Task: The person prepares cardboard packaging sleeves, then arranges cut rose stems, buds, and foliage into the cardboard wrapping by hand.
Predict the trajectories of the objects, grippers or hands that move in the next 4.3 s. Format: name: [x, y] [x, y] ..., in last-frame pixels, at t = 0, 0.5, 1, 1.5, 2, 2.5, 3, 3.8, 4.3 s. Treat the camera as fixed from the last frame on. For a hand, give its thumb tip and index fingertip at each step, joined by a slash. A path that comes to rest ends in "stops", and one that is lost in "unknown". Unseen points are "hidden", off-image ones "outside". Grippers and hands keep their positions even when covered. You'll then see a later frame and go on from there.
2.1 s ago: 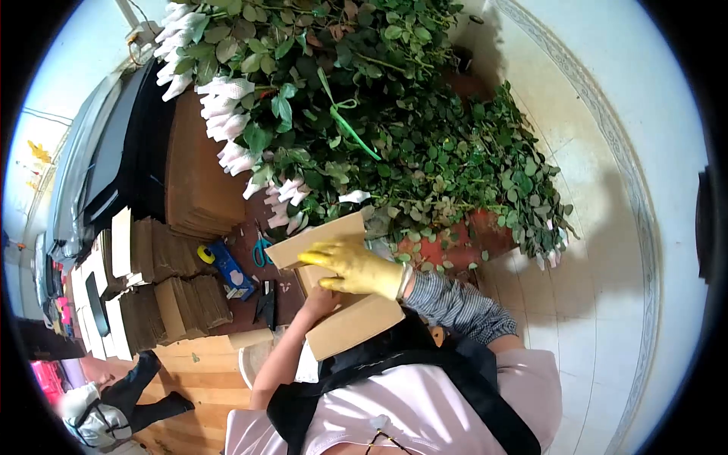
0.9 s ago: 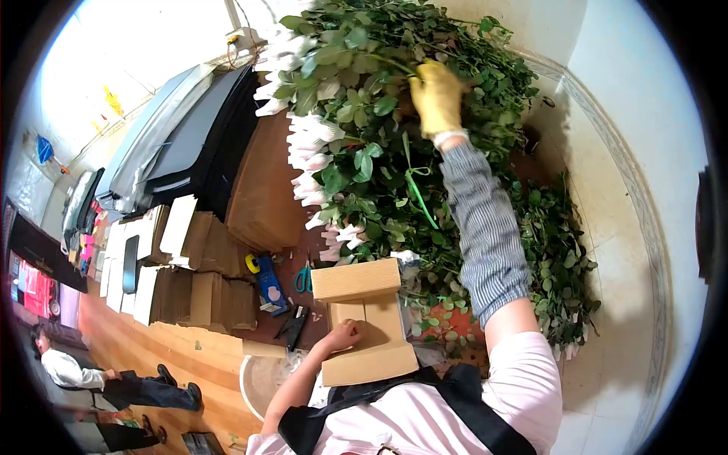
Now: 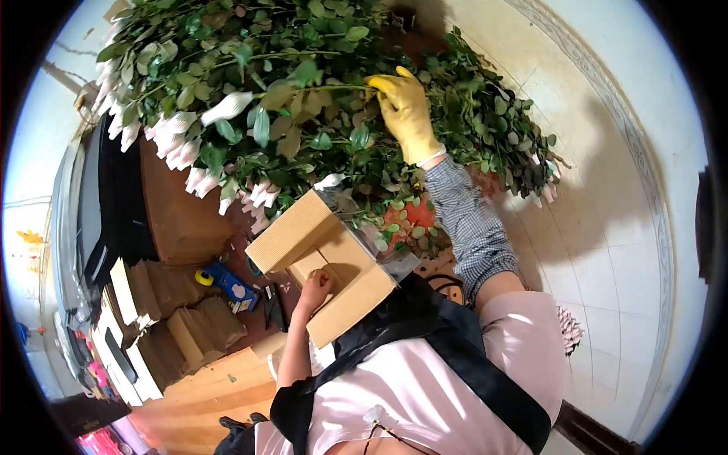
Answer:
leafy rose with netted bud: [330, 88] [364, 101] [364, 101] [364, 101] [364, 101] [364, 101] [367, 107] hidden hidden
long-stemmed pink rose: hidden [354, 148] [362, 179] [392, 240] [388, 241] [384, 245] [388, 246] [384, 246] [384, 241]
leafy rose with netted bud: hidden hidden hidden hidden [386, 150] [357, 145] hidden hidden hidden
long-stemmed pink rose: hidden hidden hidden hidden hidden hidden hidden [309, 128] [302, 143]
white mesh bud sleeve: hidden [266, 140] [254, 215] [325, 280] stops
right hand: [382, 91]/[371, 79] [377, 149]/[376, 131] [395, 138]/[389, 125] [407, 214]/[405, 199] [410, 147]/[406, 141] [384, 151]/[375, 141] [381, 111]/[380, 100] [338, 107]/[332, 93] [334, 114]/[332, 111]

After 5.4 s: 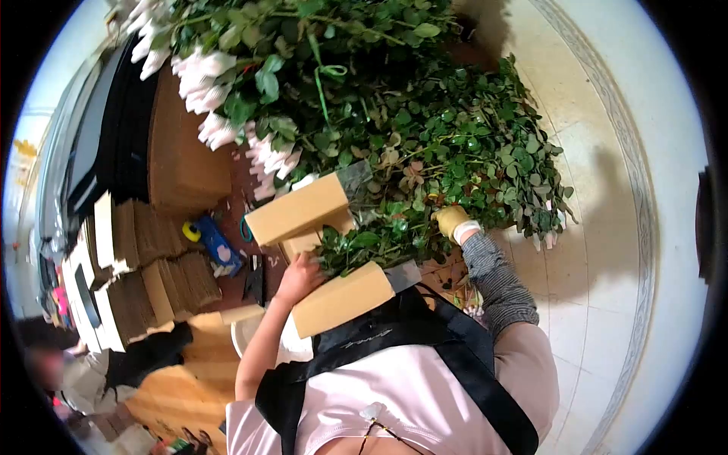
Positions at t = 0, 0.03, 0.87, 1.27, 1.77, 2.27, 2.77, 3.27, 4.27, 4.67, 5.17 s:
long-stemmed pink rose: hidden hidden [366, 94] [439, 91] [398, 222] [388, 228] [382, 236] stops
long-stemmed pink rose: hidden hidden hidden hidden hidden hidden [348, 104] [381, 71] [414, 174] [385, 200] [383, 222]
left hand: [320, 277]/[317, 266] [321, 278]/[318, 264] [313, 272]/[316, 257] [314, 270]/[316, 255] [310, 269]/[312, 256] [309, 268]/[310, 254] [316, 267]/[308, 240] [315, 265]/[309, 243] [316, 268]/[307, 244] [317, 266]/[304, 243] [312, 268]/[304, 250]
right hand: [442, 224]/[433, 212] [442, 223]/[433, 208] [412, 91]/[408, 89] [495, 91]/[513, 73] [436, 208]/[428, 205] [428, 218]/[424, 207] [390, 92]/[385, 89] [417, 67]/[409, 59] [465, 148]/[458, 136] [445, 178]/[436, 178] [417, 209]/[418, 214]

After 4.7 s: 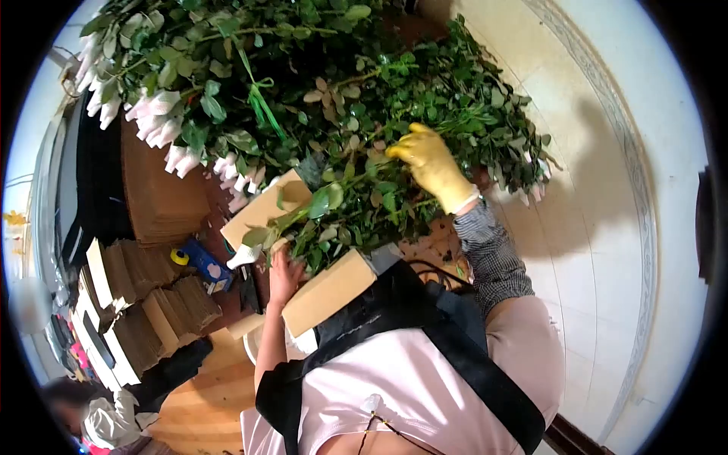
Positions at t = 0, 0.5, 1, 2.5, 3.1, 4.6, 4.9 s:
long-stemmed pink rose: [347, 185] [358, 208] [351, 206] stops
leafy rose with netted bud: hidden hidden [309, 97] [337, 142] hidden hidden hidden
long-stemmed pink rose: hidden hidden hidden hidden [321, 106] [342, 139] [340, 121]
right hand: [403, 150]/[393, 153] [391, 188]/[394, 193] [336, 86]/[331, 76] [374, 129]/[361, 108] [352, 86]/[352, 80] [380, 136]/[370, 113] [364, 112]/[359, 103]

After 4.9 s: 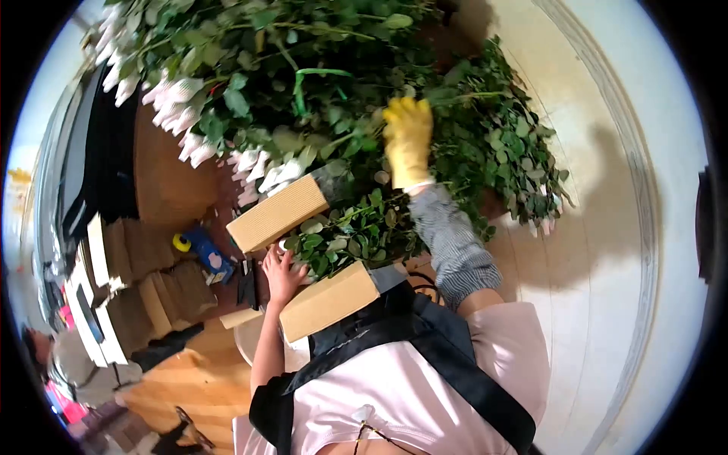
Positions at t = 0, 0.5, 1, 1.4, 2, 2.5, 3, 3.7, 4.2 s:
long-stemmed pink rose: hidden [361, 250] [361, 250] [361, 250] [361, 250] [361, 250] [354, 244] [334, 248] [334, 248]
long-stemmed pink rose: hidden [362, 236] [362, 236] [362, 236] [362, 236] [362, 236] [362, 236] [338, 236] [332, 234]
long-stemmed pink rose: [366, 235] [366, 235] [366, 235] [366, 235] [366, 235] [366, 235] [366, 235] [366, 235] [336, 222]
long-stemmed pink rose: [364, 131] [361, 167] hidden hidden hidden hidden hidden hidden hidden
long-stemmed pink rose: hidden hidden [355, 144] [389, 79] [338, 218] [353, 211] [339, 206] stops
white mesh bud sleeve: hidden hidden hidden hidden hidden hidden [303, 278] [262, 292] hidden
white mesh bud sleeve: hidden hidden hidden hidden hidden hidden [299, 268] [299, 268] [262, 284]
white mesh bud sleeve: hidden hidden [282, 180] [304, 113] [275, 248] [289, 242] [267, 248] stops
right hand: [390, 125]/[386, 115] [400, 151]/[375, 140] [374, 127]/[367, 113] [442, 83]/[425, 57] [371, 208]/[370, 202] [382, 212]/[378, 194] [329, 270]/[329, 264] [305, 269]/[308, 261] [302, 260]/[306, 254]

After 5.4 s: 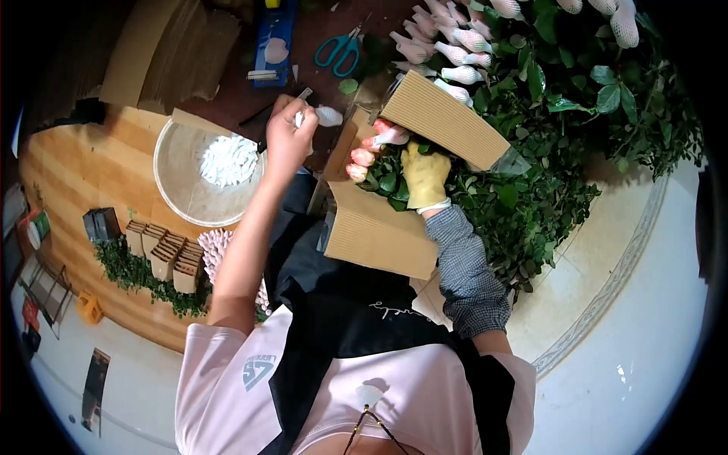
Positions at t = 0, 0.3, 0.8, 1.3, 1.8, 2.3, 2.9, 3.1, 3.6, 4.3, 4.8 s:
long-stemmed pink rose: [471, 168] [473, 169] [472, 179] [472, 179] [472, 179] [472, 179] [465, 181] [467, 184] [461, 187] [461, 186] hidden
white mesh bud sleeve: [392, 135] [392, 137] [206, 181] hidden hidden hidden hidden hidden hidden hidden hidden
left hand: [311, 110]/[308, 109] [386, 141]/[375, 136] [212, 178]/[199, 168] [340, 156]/[344, 153] [359, 182]/[360, 168] [361, 185]/[364, 170] [369, 146]/[363, 125] [368, 145]/[364, 124] [368, 147]/[366, 128] [370, 158]/[369, 154] [380, 162]/[371, 156]
right hand: [404, 152]/[412, 153] [406, 151]/[413, 149] [402, 170]/[407, 155] [371, 184]/[378, 166] [388, 151]/[396, 151] [387, 152]/[397, 137] [387, 162]/[389, 142] [396, 164]/[398, 147] [389, 146]/[387, 135] [389, 154]/[385, 135] outside

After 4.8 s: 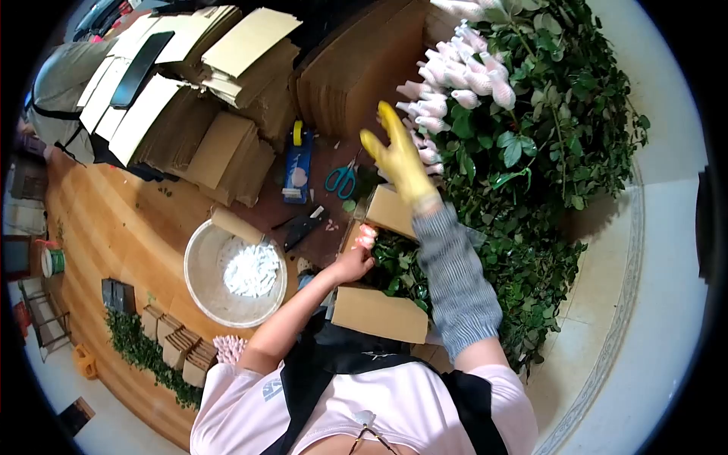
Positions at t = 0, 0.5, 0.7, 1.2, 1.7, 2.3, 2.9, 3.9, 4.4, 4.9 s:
large corrugated cardboard sheet: [358, 63] outside [651, 107] [428, 195] [440, 193] [407, 210] [404, 210] [411, 207] stops
small cardboard spacer: [221, 150] [221, 150] [221, 150] [221, 150] [221, 150] [223, 146] [364, 262] [370, 248] stops
leafy rose with netted bud: hidden hidden hidden hidden hidden hidden hidden hidden [531, 261] [430, 296]
left hand: [374, 259]/[368, 257] [375, 260]/[368, 261] [376, 261]/[370, 261] [349, 269]/[347, 270] [400, 251]/[408, 233] [225, 167]/[216, 142] [361, 254]/[353, 260] [373, 276]/[372, 261] [372, 279]/[376, 260] [366, 271]/[374, 254]
right hand: [363, 141]/[382, 111] outside [589, 185]/[588, 145] [386, 282]/[383, 253] [377, 269]/[376, 246] [375, 274]/[373, 235] [379, 269]/[374, 251] [438, 265]/[436, 247] [534, 287]/[539, 279] [441, 295]/[442, 280]

